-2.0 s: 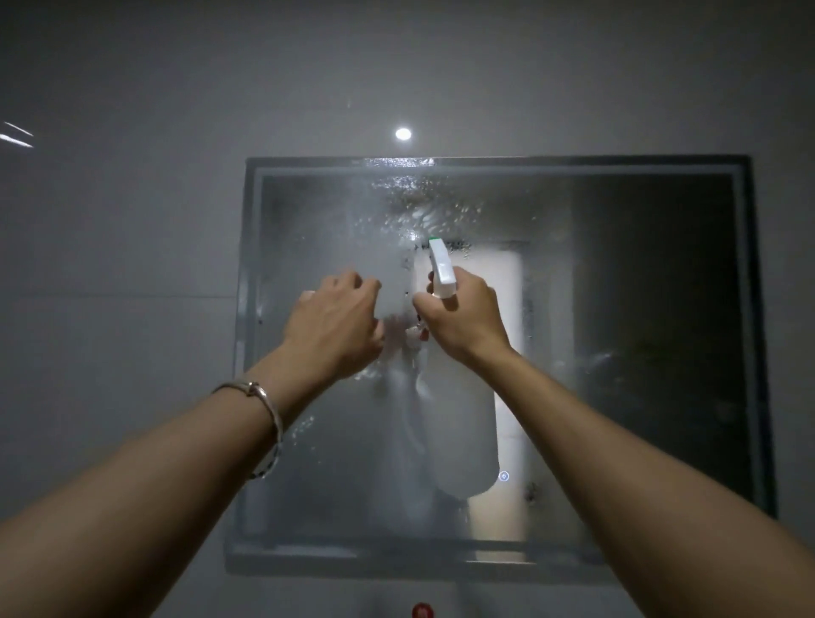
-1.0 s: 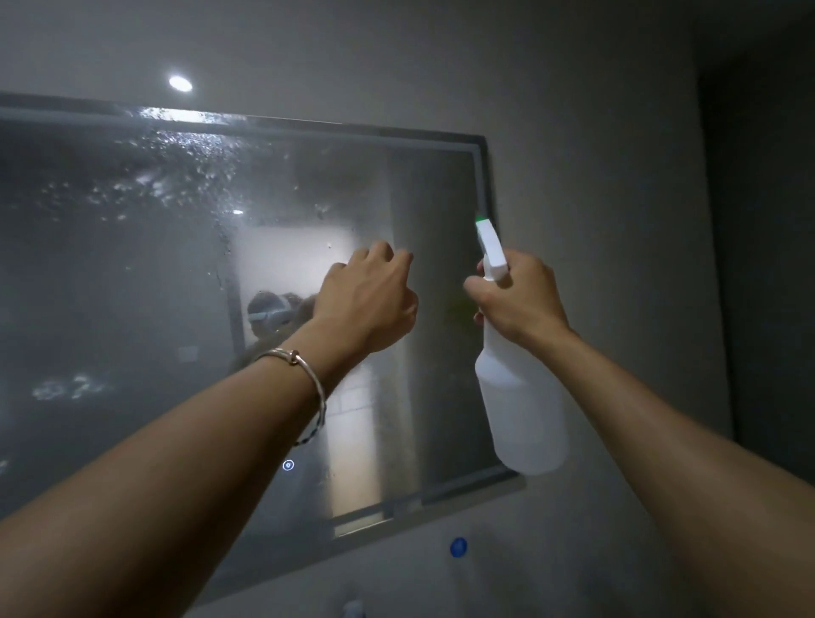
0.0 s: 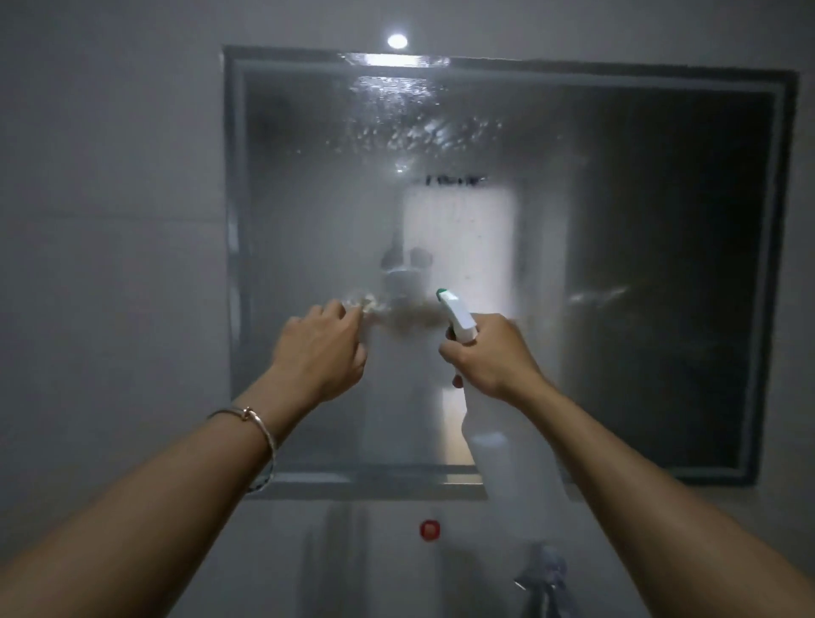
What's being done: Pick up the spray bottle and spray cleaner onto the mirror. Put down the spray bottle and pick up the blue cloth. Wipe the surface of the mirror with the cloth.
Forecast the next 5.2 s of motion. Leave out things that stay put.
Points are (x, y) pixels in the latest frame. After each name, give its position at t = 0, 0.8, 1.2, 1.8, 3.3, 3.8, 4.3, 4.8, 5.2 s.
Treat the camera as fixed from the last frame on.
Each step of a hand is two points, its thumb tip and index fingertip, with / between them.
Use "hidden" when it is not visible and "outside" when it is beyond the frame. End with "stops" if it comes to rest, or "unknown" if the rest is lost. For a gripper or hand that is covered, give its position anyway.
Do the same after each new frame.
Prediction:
white spray bottle with green nozzle: (503, 433) outside outside outside outside outside outside outside hidden
dark blue cloth: hidden outside outside outside outside outside outside (252, 585) (242, 478)
left hand: (358, 336)/(355, 314) outside outside outside outside outside outside (233, 566)/(228, 569) (241, 446)/(236, 449)
right hand: (448, 346)/(459, 354) outside outside outside outside outside outside (301, 548)/(301, 554) (296, 443)/(295, 444)

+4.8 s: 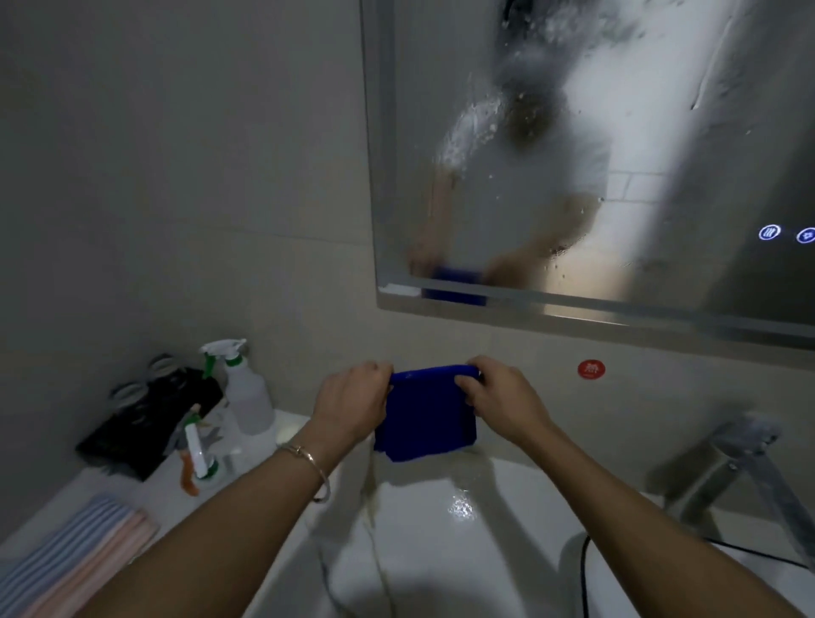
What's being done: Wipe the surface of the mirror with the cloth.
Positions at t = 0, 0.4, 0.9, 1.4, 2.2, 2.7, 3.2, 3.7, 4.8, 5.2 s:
dark blue cloth: (425, 412) (405, 297) (368, 210) (382, 219) (379, 248) (367, 258) (369, 250) (380, 62) (462, 278) (496, 269)
left hand: (389, 379)/(383, 379) (385, 258)/(378, 261) (376, 190)/(368, 177) (393, 264)/(388, 210) (388, 302)/(393, 241) (391, 322)/(392, 257) (393, 278)/(385, 242) (407, 71)/(392, 4) (469, 319)/(467, 275) (498, 313)/(499, 266)
right hand: (460, 374)/(458, 379) (453, 260)/(449, 262) (440, 194)/(449, 183) (428, 262)/(432, 204) (400, 298)/(409, 236) (397, 284)/(409, 246) (402, 283)/(408, 246) (414, 61)/(425, 2) (484, 324)/(486, 282) (516, 314)/(518, 273)

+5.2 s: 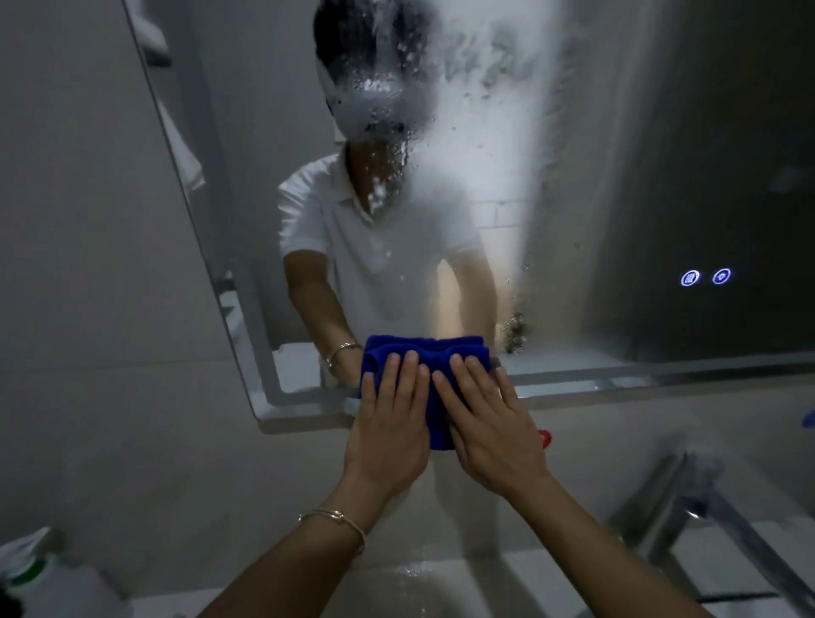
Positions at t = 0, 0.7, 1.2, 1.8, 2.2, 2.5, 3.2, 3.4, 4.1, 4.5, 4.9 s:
dark blue cloth: (427, 392) (299, 219) (285, 187) (422, 281) (410, 309) (328, 190) (321, 270) (326, 181) (363, 258) (366, 279) (446, 355)
left hand: (426, 413)/(419, 358) (302, 223)/(269, 126) (293, 174)/(247, 84) (419, 277)/(406, 214) (406, 310)/(394, 247) (327, 188)/(293, 98) (326, 273)/(297, 194) (330, 181)/(292, 78) (354, 268)/(340, 183) (360, 287)/(343, 211) (458, 374)/(436, 303)
right hand: (450, 410)/(443, 363) (309, 217)/(316, 143) (287, 164)/(285, 83) (425, 278)/(438, 210) (410, 303)/(418, 237) (332, 175)/(333, 91) (330, 263)/(325, 187) (340, 167)/(332, 82) (373, 251)/(377, 183) (373, 268)/(377, 214) (458, 353)/(464, 305)

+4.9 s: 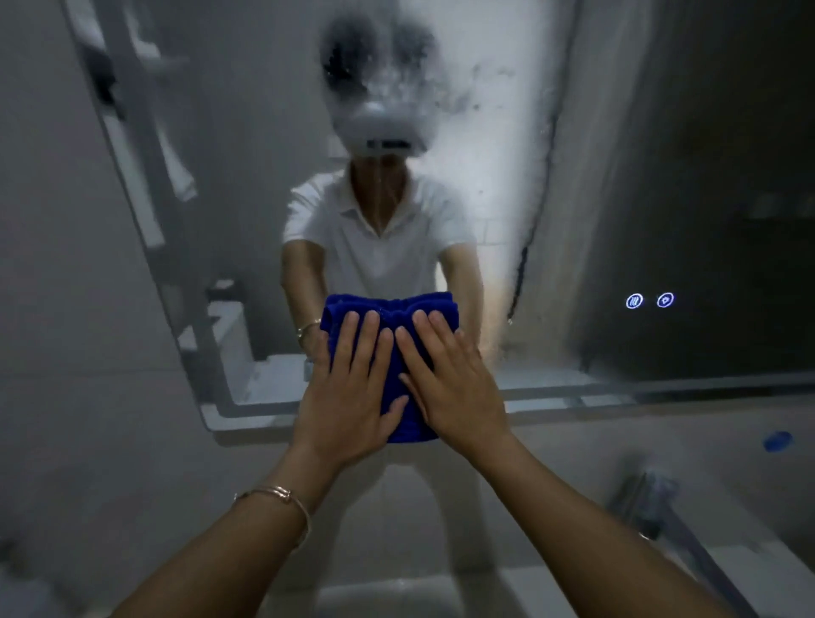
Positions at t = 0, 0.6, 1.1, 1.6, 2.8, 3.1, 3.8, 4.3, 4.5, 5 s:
dark blue cloth: (392, 368) (543, 381) (427, 384) (434, 381) (811, 305) (756, 314) (692, 374) (792, 377) outside outside
left hand: (406, 387)/(383, 317) (542, 408)/(538, 348) (424, 401)/(410, 340) (443, 398)/(422, 345) (800, 305)/(814, 252) (751, 322)/(746, 269) (663, 392)/(690, 342) (758, 386)/(788, 348) outside outside
right hand: (406, 366)/(408, 320) (544, 401)/(559, 346) (419, 391)/(440, 336) (438, 394)/(452, 347) (802, 297)/outside (748, 310)/(777, 253) (688, 386)/(722, 334) (785, 394)/outside outside outside

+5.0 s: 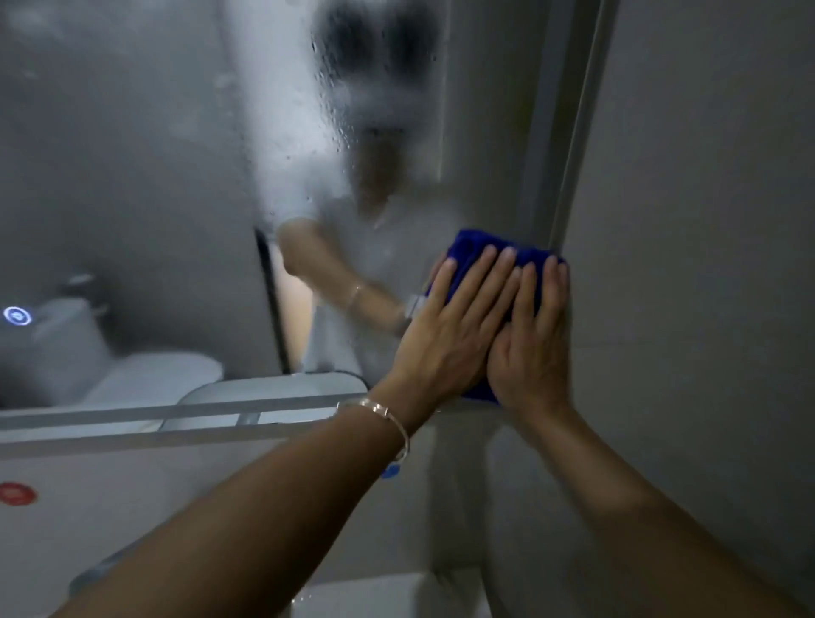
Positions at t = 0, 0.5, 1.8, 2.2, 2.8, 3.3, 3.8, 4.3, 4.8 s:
dark blue cloth: (500, 319) (424, 341) (287, 181) (541, 152) (327, 134) outside outside outside outside
left hand: (500, 322)/(510, 263) (418, 349)/(416, 290) (307, 185)/(259, 87) (558, 171)/(547, 57) (316, 144)/(300, 35) outside outside outside outside
right hand: (515, 306)/(532, 262) (420, 336)/(438, 281) (301, 162)/(291, 74) (564, 133)/(590, 43) (320, 112)/(337, 8) outside outside outside outside

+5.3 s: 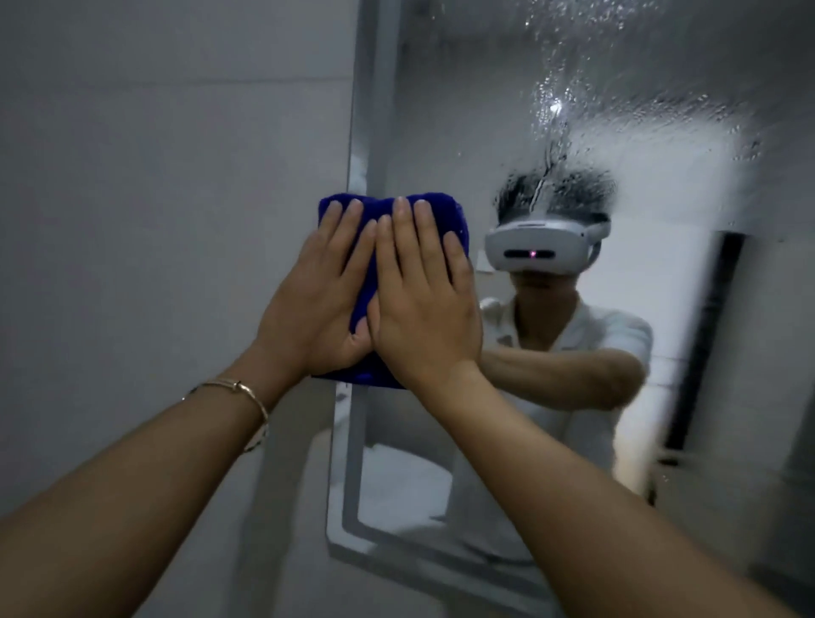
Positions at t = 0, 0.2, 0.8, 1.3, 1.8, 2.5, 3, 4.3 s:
dark blue cloth: (386, 288) (386, 348) (412, 328) (415, 516) (419, 337) (380, 544) (575, 559) (367, 526)
left hand: (375, 295)/(366, 218) (377, 358)/(365, 278) (404, 350)/(397, 259) (411, 550)/(411, 454) (420, 346)/(404, 264) (399, 605)/(363, 505) (570, 598)/(565, 474) (369, 571)/(348, 486)
right hand: (384, 277)/(395, 213) (385, 338)/(389, 276) (420, 322)/(426, 257) (429, 527)/(429, 461) (422, 335)/(431, 265) (388, 570)/(377, 504) (594, 572)/(598, 482) (363, 563)/(367, 491)

